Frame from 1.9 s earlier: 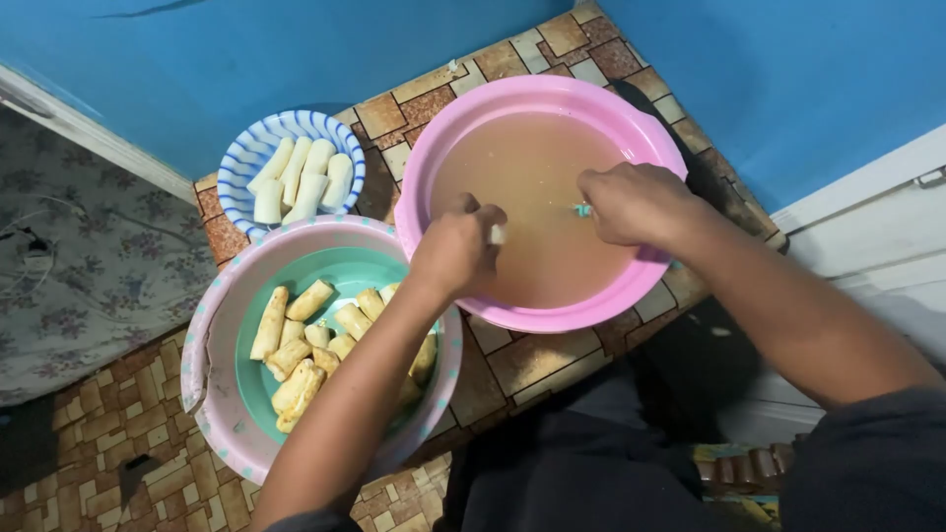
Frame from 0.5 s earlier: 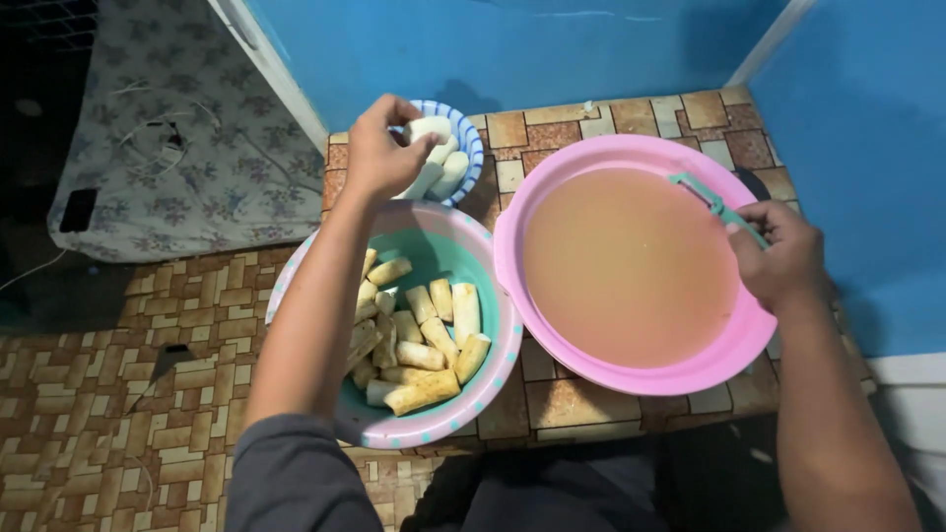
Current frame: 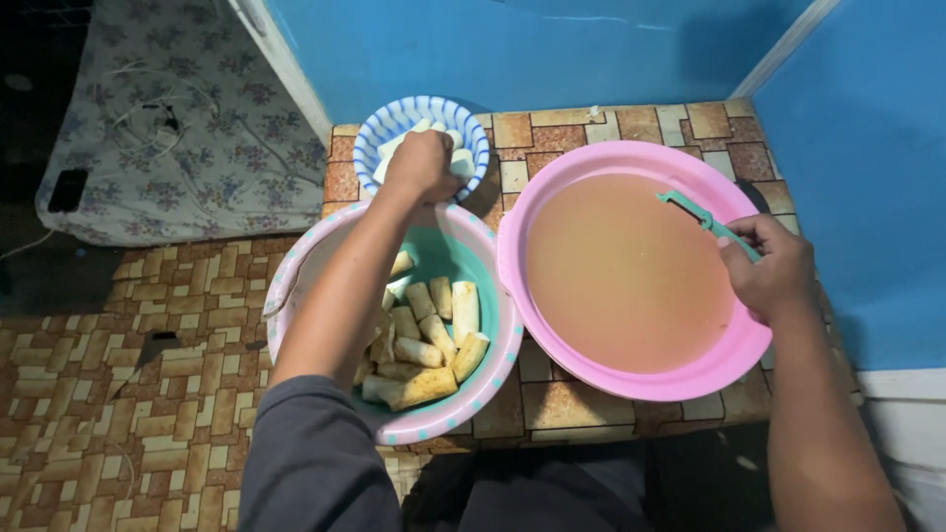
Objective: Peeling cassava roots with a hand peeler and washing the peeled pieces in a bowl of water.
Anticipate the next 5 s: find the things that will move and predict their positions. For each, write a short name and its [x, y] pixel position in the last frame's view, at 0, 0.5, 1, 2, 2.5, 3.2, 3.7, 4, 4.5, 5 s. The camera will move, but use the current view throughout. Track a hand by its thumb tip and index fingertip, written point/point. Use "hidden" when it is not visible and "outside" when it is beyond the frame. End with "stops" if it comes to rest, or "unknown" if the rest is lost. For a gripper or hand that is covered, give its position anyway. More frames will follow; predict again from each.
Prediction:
green hand peeler: [709, 225] [704, 220] [700, 222] [703, 229] [689, 213] [866, 189] [782, 341] stops
white peeled cassava piece: [449, 145] [455, 170] stops
short yellowish cassava piece: [399, 265] [399, 265] [464, 262] [598, 257] [602, 266] [605, 265] [606, 264] [612, 260] [604, 252] [602, 254]
left hand: [450, 180]/[444, 171] [410, 200]/[406, 161] [393, 261]/[397, 259] [593, 269]/[598, 255] [587, 279]/[583, 252] [608, 268]/[608, 274] [592, 271]/[612, 255] [589, 254]/[601, 240] [591, 265]/[594, 248] [576, 279]/[588, 239]
right hand: [727, 242]/[730, 231] [727, 239]/[730, 228] [721, 239]/[726, 226] [722, 246]/[721, 230] [695, 238]/[702, 224] [834, 227]/[836, 224] [804, 310]/[805, 303] [654, 258]/[654, 239] [601, 270]/[607, 255] [607, 267]/[612, 255]

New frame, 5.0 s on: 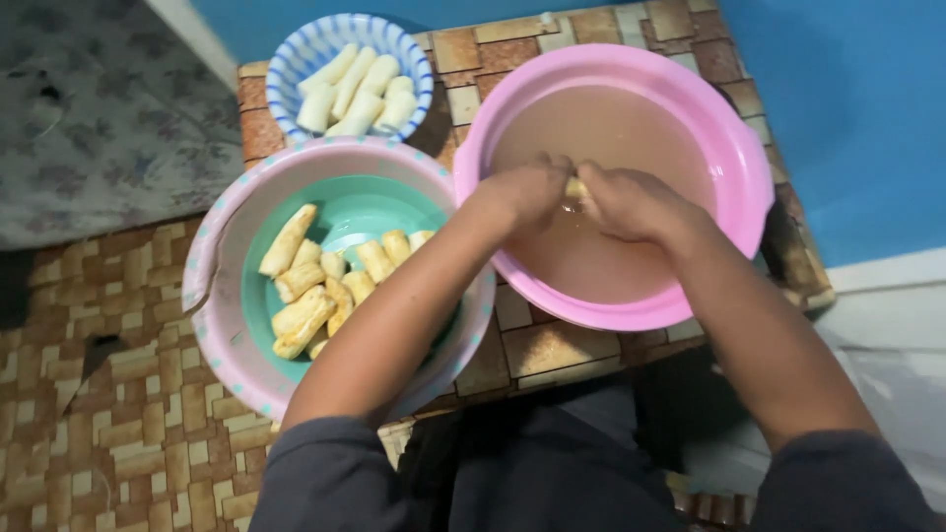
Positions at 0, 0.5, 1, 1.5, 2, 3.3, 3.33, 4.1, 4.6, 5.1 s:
short yellowish cassava piece: [575, 189] [580, 180] [576, 186] [576, 190] [581, 208] [581, 176] [580, 179] [580, 179] [578, 199] [579, 194]
left hand: [550, 220]/[558, 175] [569, 198]/[552, 183] [559, 205]/[549, 179] [563, 207]/[558, 185] [564, 207]/[558, 203] [590, 185]/[569, 184] [585, 190]/[569, 183] [582, 191]/[565, 182] [568, 197]/[550, 195] [558, 198]/[562, 175]
right hand: [582, 202]/[586, 188] [584, 179]/[594, 182] [586, 175]/[589, 188] [590, 193]/[593, 175] [599, 224]/[599, 217] [591, 169]/[602, 165] [590, 180]/[602, 170] [567, 178]/[598, 166] [602, 213]/[605, 209] [594, 212]/[600, 204]

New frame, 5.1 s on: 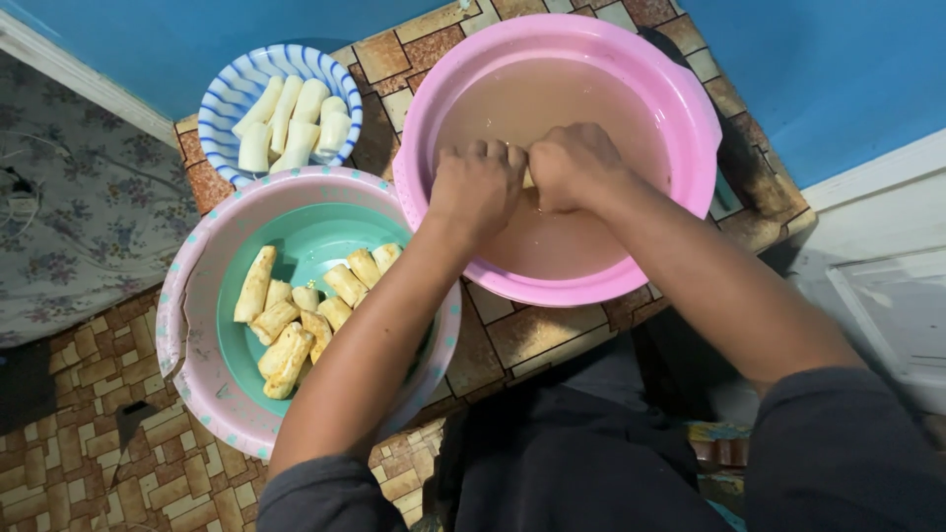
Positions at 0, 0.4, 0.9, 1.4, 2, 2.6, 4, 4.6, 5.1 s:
short yellowish cassava piece: [526, 176] [513, 184] [520, 159] [520, 149] hidden hidden [530, 158] [543, 135] [523, 153]
left hand: [506, 184]/[506, 161] [510, 199]/[494, 186] [503, 178]/[501, 152] [509, 130]/[507, 133] [504, 195]/[506, 170] [476, 200]/[489, 170] [535, 187]/[534, 186] [530, 113]/[513, 135] [503, 185]/[504, 137]
right hand: [545, 191]/[550, 180] [532, 160]/[539, 167] [532, 174]/[525, 148] [544, 145]/[533, 102] [561, 112]/[568, 113] [587, 92]/[586, 111] [540, 147]/[544, 141] [555, 102]/[550, 110] [540, 122]/[542, 123]

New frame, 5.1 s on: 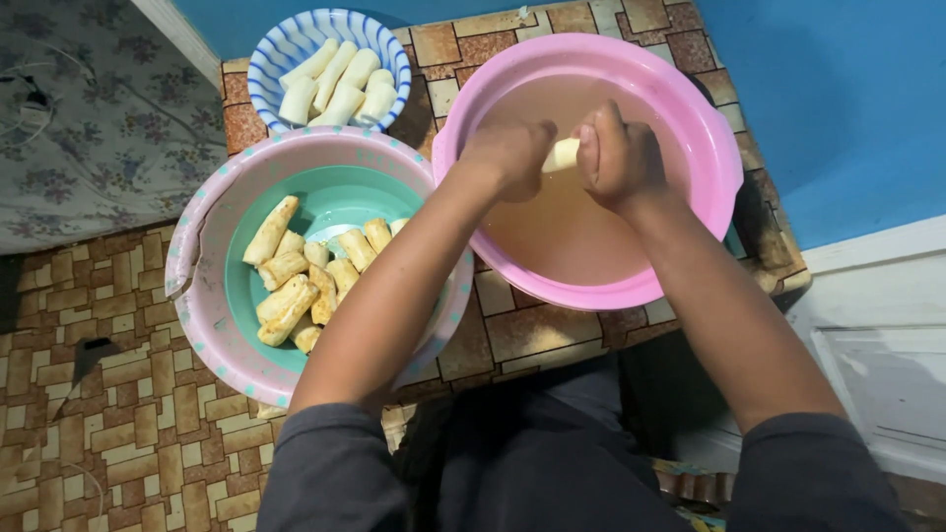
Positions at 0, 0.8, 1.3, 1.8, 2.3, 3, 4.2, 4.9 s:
short yellowish cassava piece: [562, 155] [559, 160] [564, 179] [583, 148] [563, 137] [554, 178] [555, 163] [562, 139]
left hand: [535, 182]/[545, 139] [557, 183]/[554, 146] [565, 215]/[550, 214] [555, 159]/[560, 155] [566, 145]/[570, 143] [539, 189]/[540, 173] [547, 179]/[537, 161] [557, 148]/[539, 146]
right hand: [586, 128]/[586, 131] [574, 143]/[584, 141] [573, 182]/[573, 171] [602, 127]/[595, 126] [591, 134]/[587, 119] [567, 190]/[563, 163] [579, 152]/[573, 151] [580, 143]/[585, 127]

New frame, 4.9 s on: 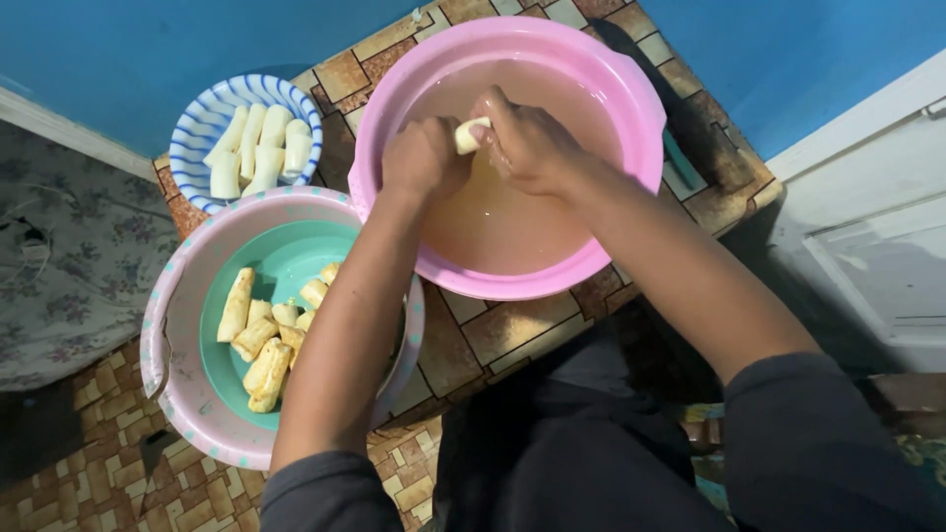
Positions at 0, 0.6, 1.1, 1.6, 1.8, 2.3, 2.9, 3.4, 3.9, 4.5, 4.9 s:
short yellowish cassava piece: [470, 136] [470, 150] [482, 135] [480, 130] [487, 159] [479, 116] [469, 140] [476, 135] [483, 130] [481, 140] [473, 141]
left hand: [471, 145]/[456, 147] [487, 174]/[478, 179] [470, 138]/[463, 134] [475, 156]/[470, 128] [466, 176]/[475, 160] [471, 133]/[476, 100] [438, 94]/[449, 126] [507, 160]/[497, 138] [465, 95]/[477, 144] [451, 99]/[456, 120] [444, 103]/[449, 140]
right hand: [484, 136]/[484, 118] [468, 142]/[472, 132] [491, 108]/[496, 110] [499, 133]/[490, 110] [505, 171]/[481, 145] [492, 135]/[491, 97] [471, 137]/[490, 131] [499, 167]/[511, 162] [496, 115]/[498, 119] [471, 154]/[484, 148] [464, 167]/[461, 133]

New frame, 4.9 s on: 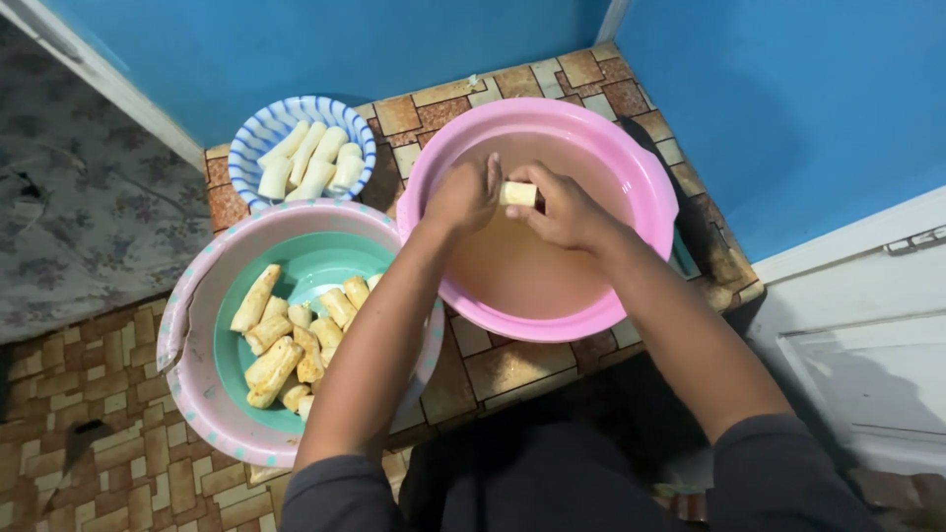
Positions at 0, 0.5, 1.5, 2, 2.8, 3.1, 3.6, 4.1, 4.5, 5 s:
short yellowish cassava piece: [517, 194] [523, 196] [518, 202] [516, 206] [505, 219] [518, 189] [521, 194] [521, 196] [519, 188] [524, 180]
left hand: [501, 157]/[493, 189] [506, 231]/[507, 176] [520, 212]/[510, 206] [525, 237]/[523, 240] [509, 240]/[502, 222] [520, 205]/[522, 180] [526, 208]/[515, 187] [507, 212]/[514, 196] [517, 207]/[516, 181] [514, 191]/[517, 170]
right hand: [505, 213]/[508, 185] [520, 200]/[519, 187] [522, 174]/[529, 176] [531, 188]/[529, 187] [535, 234]/[527, 222] [533, 185]/[529, 176] [526, 174]/[537, 204] [511, 206]/[539, 217] [516, 191]/[523, 209] [516, 184]/[538, 231]

